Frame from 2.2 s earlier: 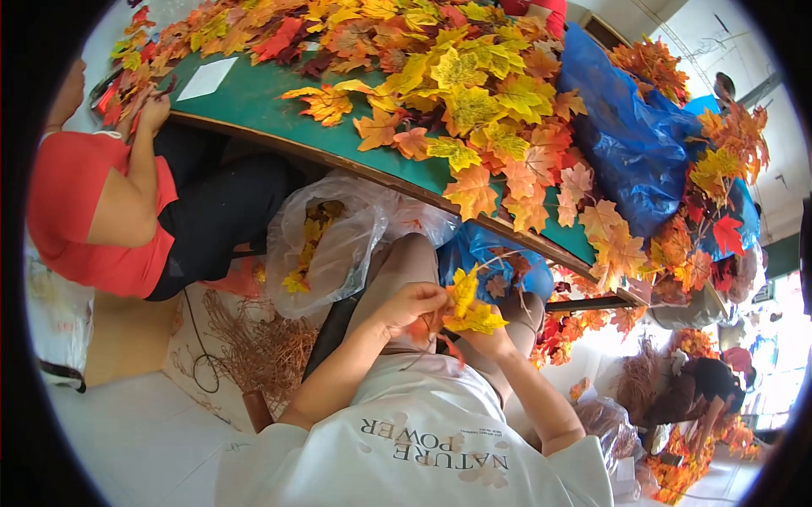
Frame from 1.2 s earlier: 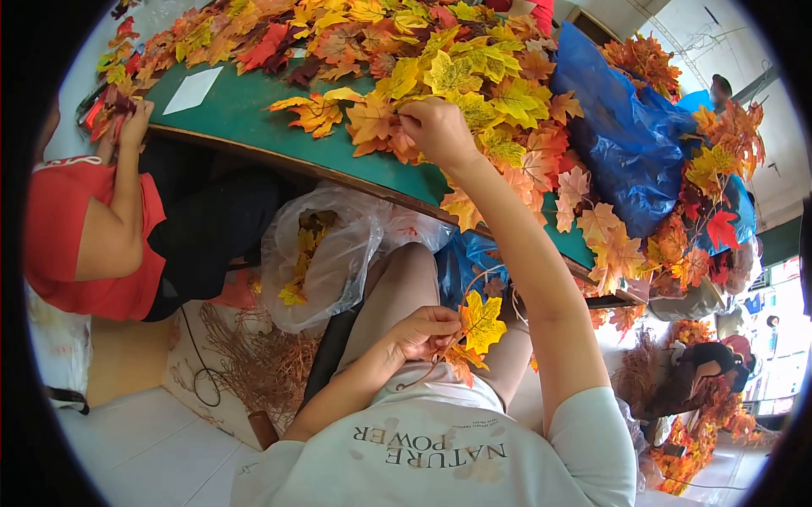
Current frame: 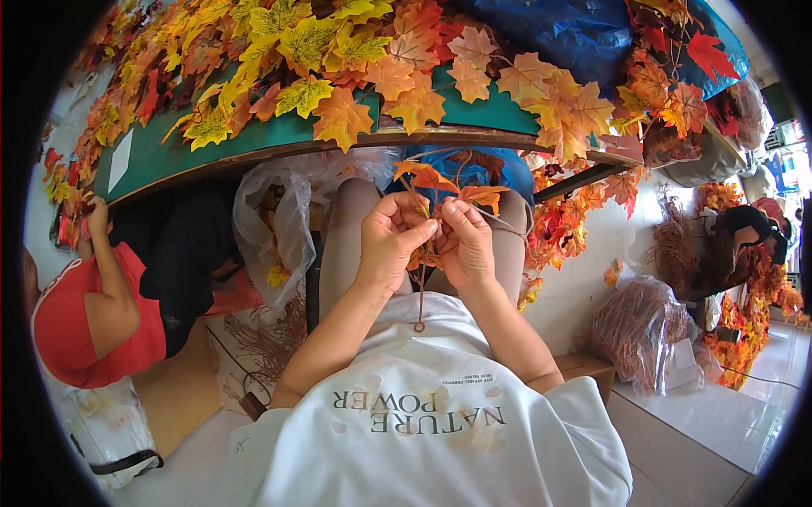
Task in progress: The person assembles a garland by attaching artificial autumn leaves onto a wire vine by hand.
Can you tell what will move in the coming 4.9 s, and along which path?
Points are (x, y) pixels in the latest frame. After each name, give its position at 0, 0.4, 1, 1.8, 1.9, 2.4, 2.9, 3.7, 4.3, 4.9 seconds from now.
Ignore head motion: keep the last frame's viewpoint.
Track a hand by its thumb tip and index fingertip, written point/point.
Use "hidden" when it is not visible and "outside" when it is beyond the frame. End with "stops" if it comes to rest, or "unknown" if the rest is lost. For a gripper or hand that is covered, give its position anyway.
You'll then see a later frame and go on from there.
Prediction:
wire vine with autumn leaves: (431, 234) (429, 235) (430, 234) (447, 218) (443, 217) (417, 261) (422, 263) (420, 266) (427, 281) (442, 259)
light orange maple leaf sprig: (450, 186) (448, 191) (446, 218) (472, 222) (470, 224) hidden hidden hidden hidden hidden
red-orange maple leaf sprig: outside outside outside outside outside outside outside outside outside (443, 223)
left hand: (433, 222)/(424, 203) (431, 221)/(420, 202) (425, 232)/(419, 209) (411, 215)/(406, 203) (404, 217)/(400, 207) (387, 245)/(385, 238) (386, 246)/(383, 240) (390, 243)/(391, 236) (409, 245)/(409, 233) (435, 241)/(435, 223)
right hand: (451, 206)/(452, 203) (443, 211)/(446, 210) (443, 230)/(443, 219) (422, 241)/(421, 224) (417, 247)/(415, 227) (374, 110)/(363, 89) (401, 83)/(404, 74) (418, 3)/outside (519, 2)/outside (456, 223)/(457, 218)

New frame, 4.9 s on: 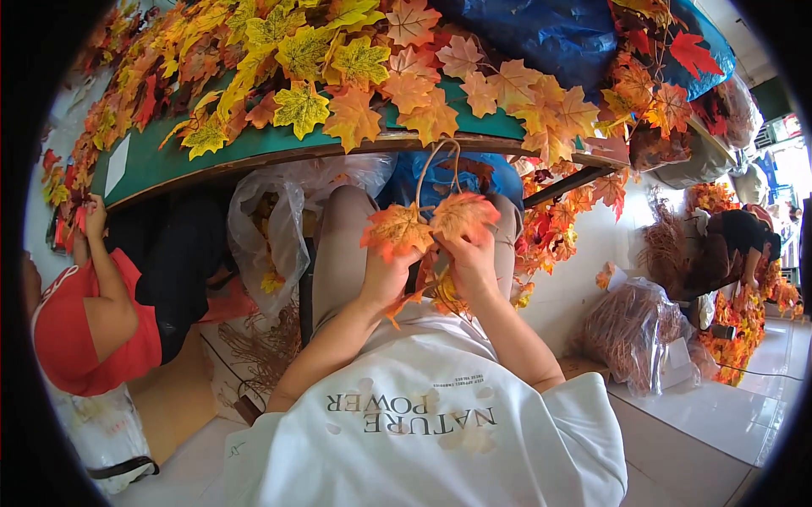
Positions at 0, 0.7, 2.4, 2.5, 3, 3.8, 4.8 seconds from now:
wire vine with autumn leaves: (431, 260) (432, 268) (436, 287) (433, 286) (432, 291) (430, 277) (440, 283)
red-orange maple leaf sprig: (431, 224) (435, 215) (429, 252) (424, 250) (424, 251) (413, 234) (425, 255)
yellow-green maple leaf sprig: (301, 108) (301, 108) (301, 108) (301, 108) (249, 115) (250, 121) (250, 121)
left hand: (425, 242)/(424, 225) (434, 235)/(429, 223) (431, 266)/(434, 258) (428, 266)/(430, 257) (428, 261)/(428, 254) (410, 246)/(410, 239) (422, 266)/(429, 243)
right hand: (444, 224)/(445, 220) (447, 220)/(436, 226) (334, 136)/(330, 77) (299, 148)/(291, 99) (266, 123)/(254, 100) (431, 74)/(434, 65) (435, 259)/(440, 227)

